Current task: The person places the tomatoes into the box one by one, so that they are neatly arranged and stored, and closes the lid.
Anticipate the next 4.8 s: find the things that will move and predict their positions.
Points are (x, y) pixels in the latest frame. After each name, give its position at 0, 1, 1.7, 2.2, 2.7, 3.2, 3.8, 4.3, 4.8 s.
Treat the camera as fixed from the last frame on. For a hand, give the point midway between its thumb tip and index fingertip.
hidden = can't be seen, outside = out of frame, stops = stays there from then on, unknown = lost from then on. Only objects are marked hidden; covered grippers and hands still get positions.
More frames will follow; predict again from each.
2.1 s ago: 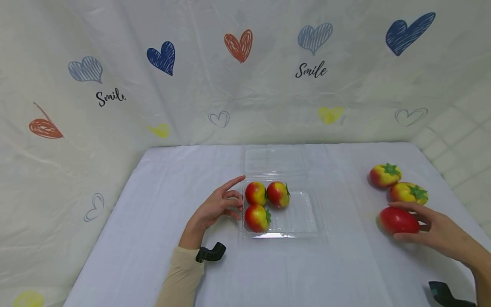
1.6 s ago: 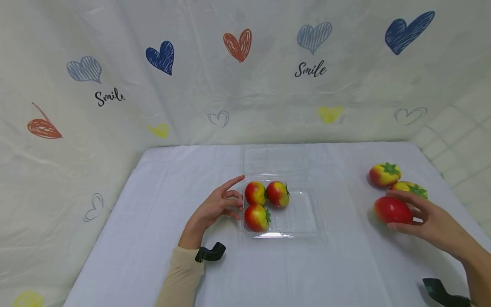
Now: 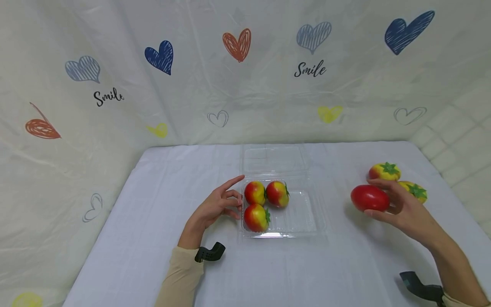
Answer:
red and yellow tomato with green stem: (371, 199) (354, 197) (348, 197) (339, 194) (334, 191) (329, 190) (323, 193) (318, 194) (312, 192)
right hand: (376, 197) (362, 196) (350, 193) (342, 193) (336, 189) (333, 190) (328, 193) (323, 193) (318, 191)

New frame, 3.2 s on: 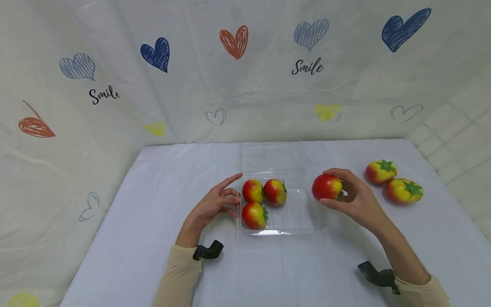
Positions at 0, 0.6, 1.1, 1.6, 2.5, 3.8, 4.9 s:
red and yellow tomato with green stem: (327, 188) (321, 190) (315, 191) (309, 190) (300, 197) (290, 202) (282, 209)
right hand: (330, 188) (325, 191) (321, 190) (315, 188) (305, 197) (297, 199) (290, 208)

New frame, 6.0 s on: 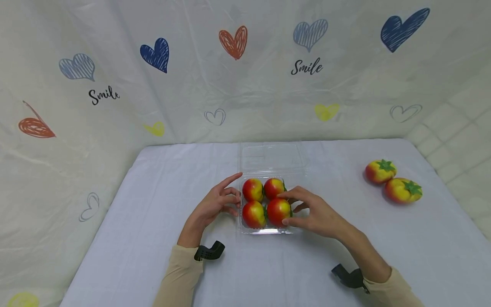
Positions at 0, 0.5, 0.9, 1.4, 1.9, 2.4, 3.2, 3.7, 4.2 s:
right hand: (286, 212) (285, 213) (286, 214) (288, 212) (287, 215) (286, 215) (285, 216) (285, 214) (294, 203)

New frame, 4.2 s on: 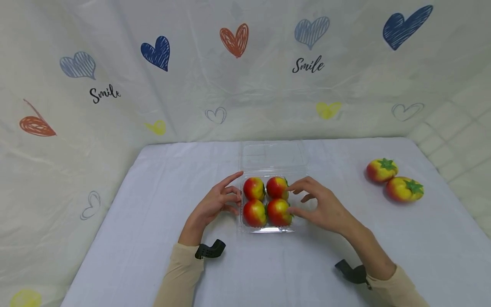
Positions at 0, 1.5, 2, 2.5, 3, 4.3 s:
right hand: (295, 202) (330, 178) (342, 173) (351, 171) (359, 170) (379, 164)

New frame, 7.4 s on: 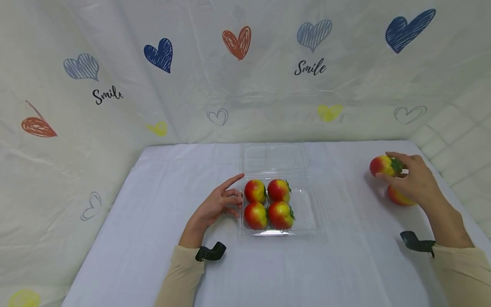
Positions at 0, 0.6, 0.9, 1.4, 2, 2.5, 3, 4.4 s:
red and yellow tomato with green stem: (385, 167) (376, 167) (371, 168) (362, 171) (354, 171) (348, 172) (339, 177) (321, 180)
right hand: (390, 165) (383, 164) (374, 165) (366, 168) (358, 171) (353, 171) (345, 176) (330, 178)

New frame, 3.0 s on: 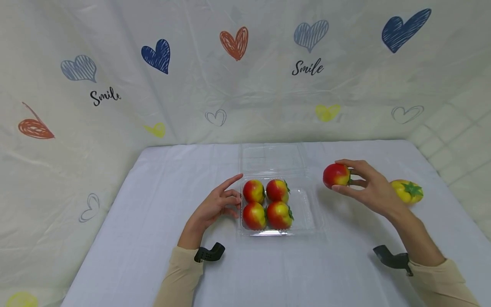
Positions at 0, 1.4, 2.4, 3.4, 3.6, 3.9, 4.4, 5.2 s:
red and yellow tomato with green stem: (337, 177) (319, 180) (312, 181) (305, 185) (303, 186) (300, 187) stops
right hand: (343, 175) (328, 178) (319, 179) (312, 183) (310, 184) (307, 185) (307, 188) (306, 191)

